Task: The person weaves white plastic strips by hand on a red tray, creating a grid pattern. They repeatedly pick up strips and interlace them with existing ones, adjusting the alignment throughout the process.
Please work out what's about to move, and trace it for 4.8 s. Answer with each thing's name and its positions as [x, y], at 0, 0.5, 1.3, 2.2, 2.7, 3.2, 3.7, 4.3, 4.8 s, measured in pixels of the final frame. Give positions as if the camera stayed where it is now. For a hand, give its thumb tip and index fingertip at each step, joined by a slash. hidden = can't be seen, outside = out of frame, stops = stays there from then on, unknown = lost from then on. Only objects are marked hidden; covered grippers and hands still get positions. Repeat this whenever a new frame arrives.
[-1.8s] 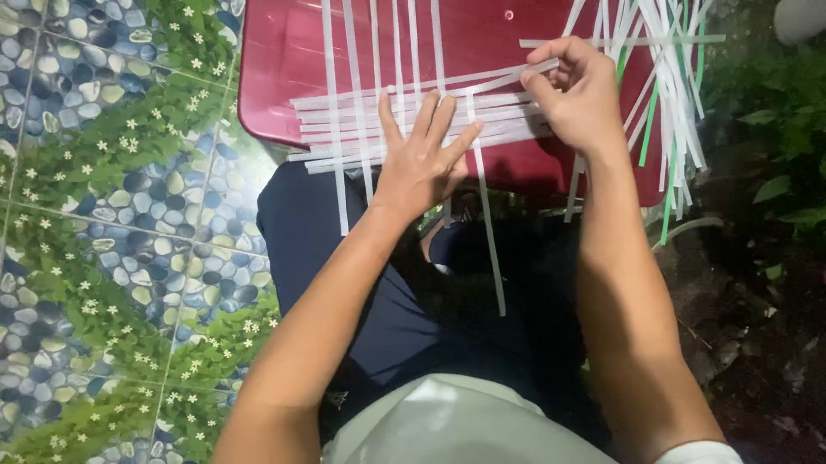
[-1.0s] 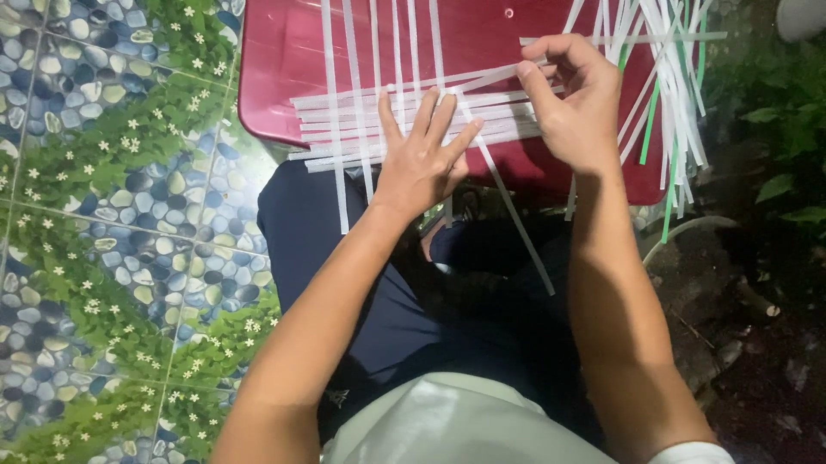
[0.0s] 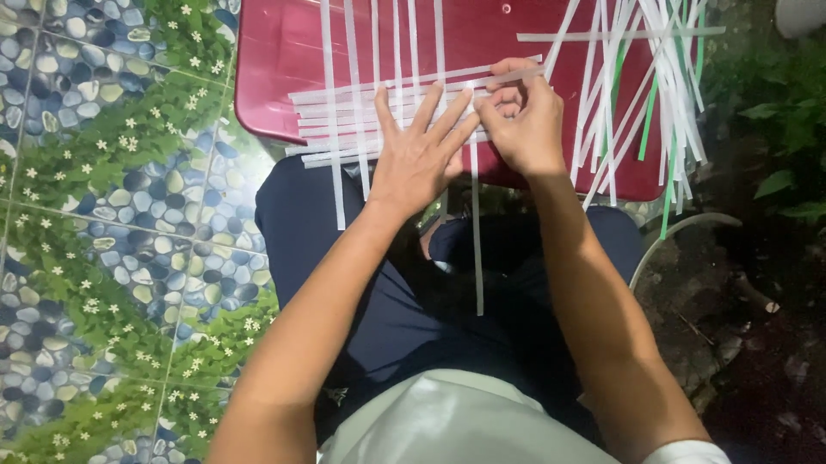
white plastic strip: [475, 200] [478, 203] [477, 201] [483, 198] [483, 194] [483, 193] [483, 187] [485, 188] [482, 167]
right hand: [479, 99]/[491, 75] [473, 94]/[493, 73] [479, 93]/[497, 65] [473, 90]/[496, 78] [467, 89]/[494, 80] [468, 91]/[492, 80] [472, 92]/[493, 77] [494, 204]/[506, 192] [482, 195]/[486, 175]

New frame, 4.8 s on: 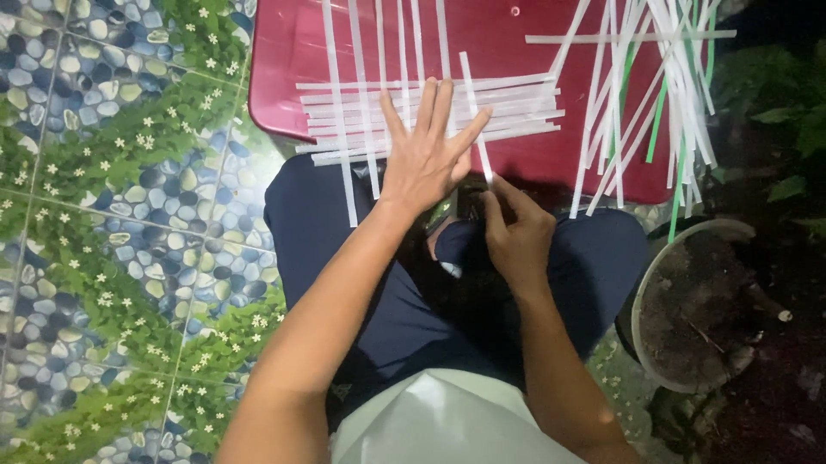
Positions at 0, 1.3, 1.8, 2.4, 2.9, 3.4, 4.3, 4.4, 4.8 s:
white plastic strip: [487, 168] [465, 97] [465, 101] [466, 97] [460, 109] stops
left hand: [467, 152]/[491, 103] [468, 137]/[475, 89] [470, 139]/[475, 89] [459, 126]/[462, 78] [407, 38]/outside [432, 94]/[427, 30] [432, 80]/[435, 23] stops
right hand: [487, 196]/[491, 176] [470, 160]/[472, 159] [485, 200]/[486, 184] [484, 215]/[485, 206] [486, 121]/[483, 77] [471, 156]/[470, 60] [461, 154]/[461, 63] [455, 152]/[461, 65] [452, 158]/[462, 63]

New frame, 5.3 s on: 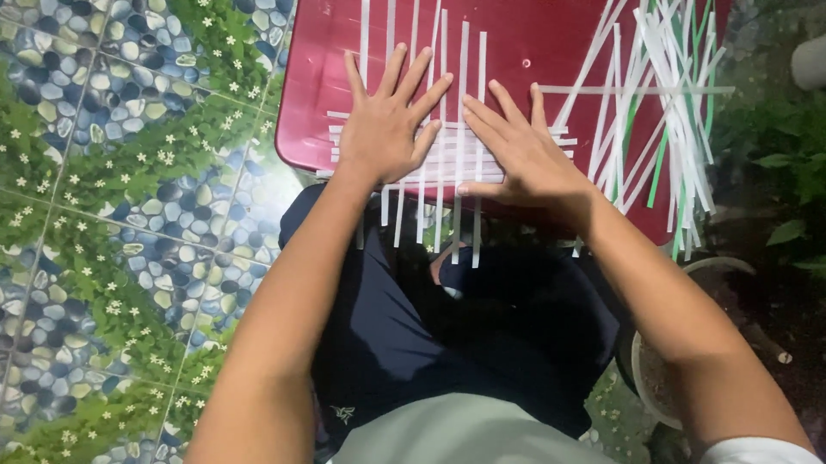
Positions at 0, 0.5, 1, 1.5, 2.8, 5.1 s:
white plastic strip: [480, 150] [481, 150] [468, 145] [474, 148] [497, 174] [497, 174]
woven grid of white plastic strips: [436, 152] [438, 153] [437, 150] [435, 151] [444, 151] [416, 147]
left hand: [445, 121]/[453, 72] [446, 121]/[453, 71] [445, 119]/[454, 70] [447, 120]/[454, 72] [458, 120]/[468, 70] [475, 194]/[488, 145]
right hand: [457, 198]/[463, 106] [462, 199]/[460, 104] [470, 197]/[466, 99] [460, 191]/[470, 104] [631, 207]/[660, 173] [770, 76]/[757, 75]

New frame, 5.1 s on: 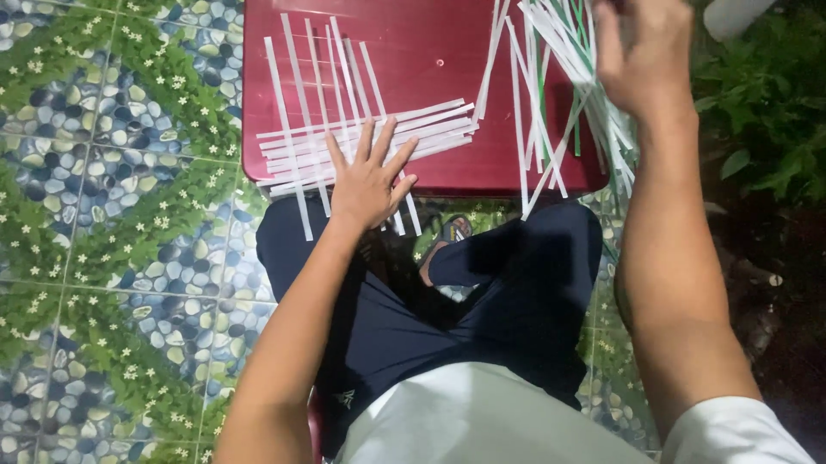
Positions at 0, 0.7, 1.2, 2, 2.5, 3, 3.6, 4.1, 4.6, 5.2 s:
white plastic strip: hidden [588, 166] [559, 203] [555, 209] [558, 203] [544, 201] [536, 195] [519, 205] [493, 215] [490, 218]
right hand: [597, 18]/[587, 20] [500, 123]/[490, 114] [487, 153]/[481, 148] [498, 147]/[487, 149] [497, 144]/[487, 148] [487, 146]/[479, 147] [494, 144]/[480, 137] [477, 151]/[467, 146] [450, 161]/[448, 160] [446, 161]/[444, 165]

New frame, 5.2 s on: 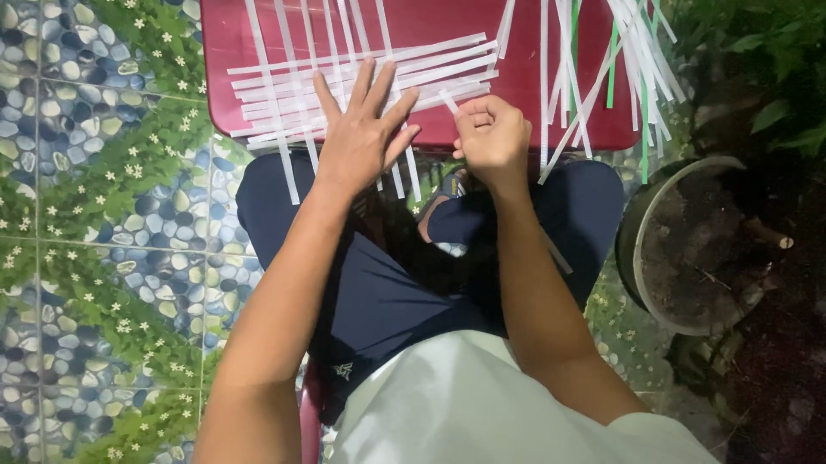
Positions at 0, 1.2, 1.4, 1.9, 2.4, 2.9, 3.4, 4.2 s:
white plastic strip: [506, 182] [497, 177] [495, 172] [488, 171] [488, 170] [489, 169] [491, 166] [473, 159]
left hand: [420, 125]/[423, 83] [410, 111]/[408, 75] [411, 111]/[408, 74] [412, 110]/[409, 74] [410, 109]/[408, 73] [417, 109]/[409, 79] [418, 108]/[409, 77] [424, 111]/[406, 64]
right hand: [459, 113]/[456, 118] [471, 100]/[468, 97] [469, 100]/[466, 95] [442, 102]/[441, 99] [443, 98]/[448, 99] [455, 99]/[457, 96] [459, 93]/[474, 90] [451, 97]/[463, 96]

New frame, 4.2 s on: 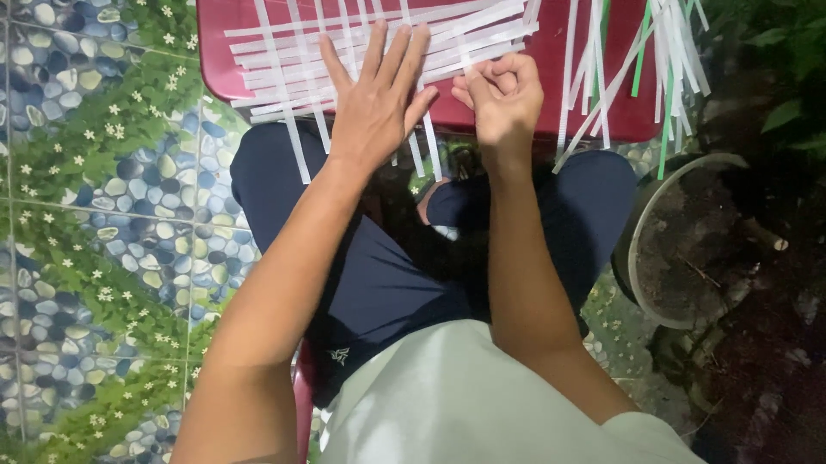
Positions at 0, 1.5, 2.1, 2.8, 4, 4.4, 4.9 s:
white plastic strip: [492, 142] [480, 134] [480, 133] [470, 134] stops
right hand: [473, 72]/[487, 71] [461, 71]/[480, 59] [455, 66]/[467, 61] [467, 107]/[469, 105] [504, 11]/outside [492, 23]/[502, 5] [472, 16]/[482, 1]

